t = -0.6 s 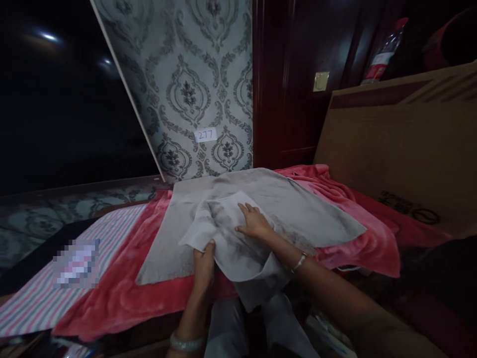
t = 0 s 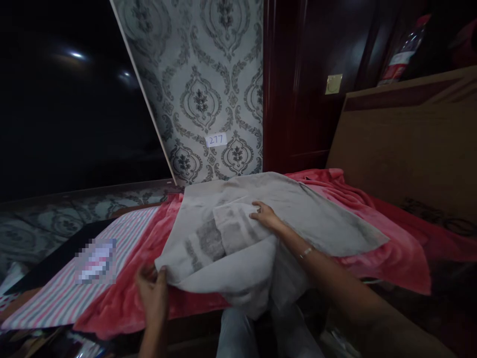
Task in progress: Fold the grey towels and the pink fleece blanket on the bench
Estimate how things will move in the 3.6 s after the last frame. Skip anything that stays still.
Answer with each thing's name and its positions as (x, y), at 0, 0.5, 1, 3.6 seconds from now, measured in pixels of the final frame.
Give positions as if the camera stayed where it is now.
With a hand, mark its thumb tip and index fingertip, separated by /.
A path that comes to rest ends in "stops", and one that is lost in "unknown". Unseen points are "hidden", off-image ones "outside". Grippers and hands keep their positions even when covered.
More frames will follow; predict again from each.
grey towel with pale stripes: (235, 254) (247, 256) (240, 256) (256, 184)
right hand: (250, 217)/(250, 207) (243, 319)/(232, 315) (273, 224)/(271, 211) (367, 180)/(363, 178)

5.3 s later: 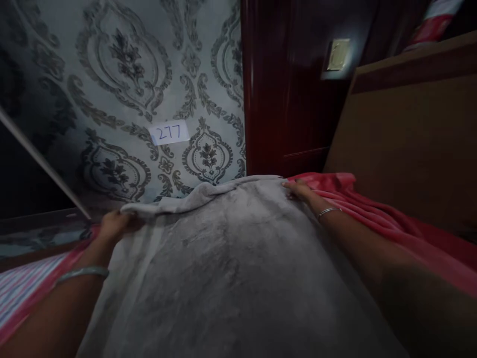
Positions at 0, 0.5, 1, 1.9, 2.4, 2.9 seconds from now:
grey towel with pale stripes: (235, 254) (224, 253) (233, 265) (250, 278) (230, 268) (239, 279)
right hand: (281, 184)/(286, 183) (279, 185)/(279, 181) (267, 206)/(270, 194) (400, 297)/(379, 273) (414, 293)/(411, 285) (416, 295)/(405, 291)

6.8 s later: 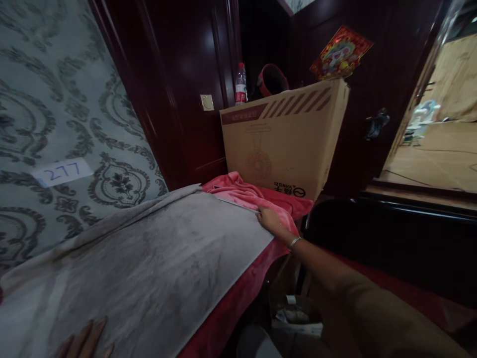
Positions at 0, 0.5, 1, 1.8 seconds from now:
pink fleece blanket: (242, 293) (255, 283) (266, 265) (261, 283)
right hand: (258, 214)/(258, 214) (265, 200)/(267, 202) (267, 180)/(269, 179) (251, 203)/(249, 198)

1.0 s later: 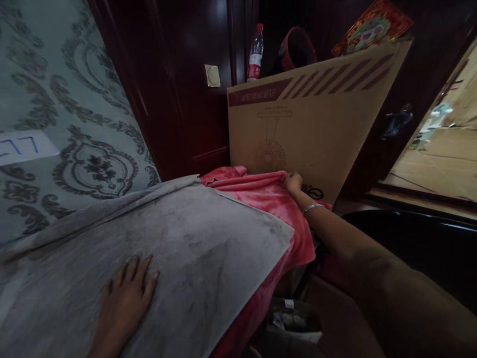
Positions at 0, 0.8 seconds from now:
pink fleece blanket: (272, 278) (264, 298)
right hand: (277, 176)/(279, 175) (256, 201)/(254, 195)

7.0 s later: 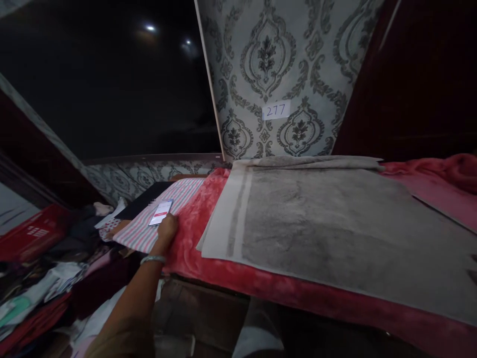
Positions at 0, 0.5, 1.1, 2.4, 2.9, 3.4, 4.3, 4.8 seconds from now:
grey towel with pale stripes: (313, 217) (313, 217) (313, 217) (316, 202) (313, 227) (301, 225) (299, 218) (300, 213)
pink fleece blanket: (313, 294) (313, 294) outside stops
left hand: (174, 216)/(174, 219) (169, 228)/(165, 235) (223, 251)/(223, 233) (202, 225)/(199, 223) (197, 251)/(202, 250) unknown

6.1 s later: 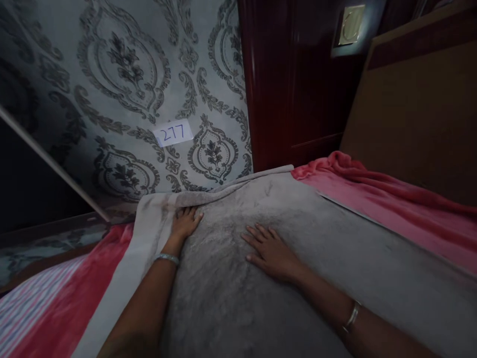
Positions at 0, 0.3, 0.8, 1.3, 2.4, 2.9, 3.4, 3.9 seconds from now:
left hand: (201, 214)/(198, 205) (221, 229)/(216, 214) (225, 235)/(220, 218) (184, 232)/(178, 224) (143, 288)/(136, 275) (141, 279)/(140, 273) (168, 247)/(170, 242) (190, 244)/(192, 247)
right hand: (245, 257)/(241, 236) (245, 256)/(240, 233) (283, 202)/(282, 191) (291, 198)/(292, 189) (334, 239)/(330, 225) (329, 232)/(328, 221) (295, 216)/(289, 206) (270, 226)/(265, 222)

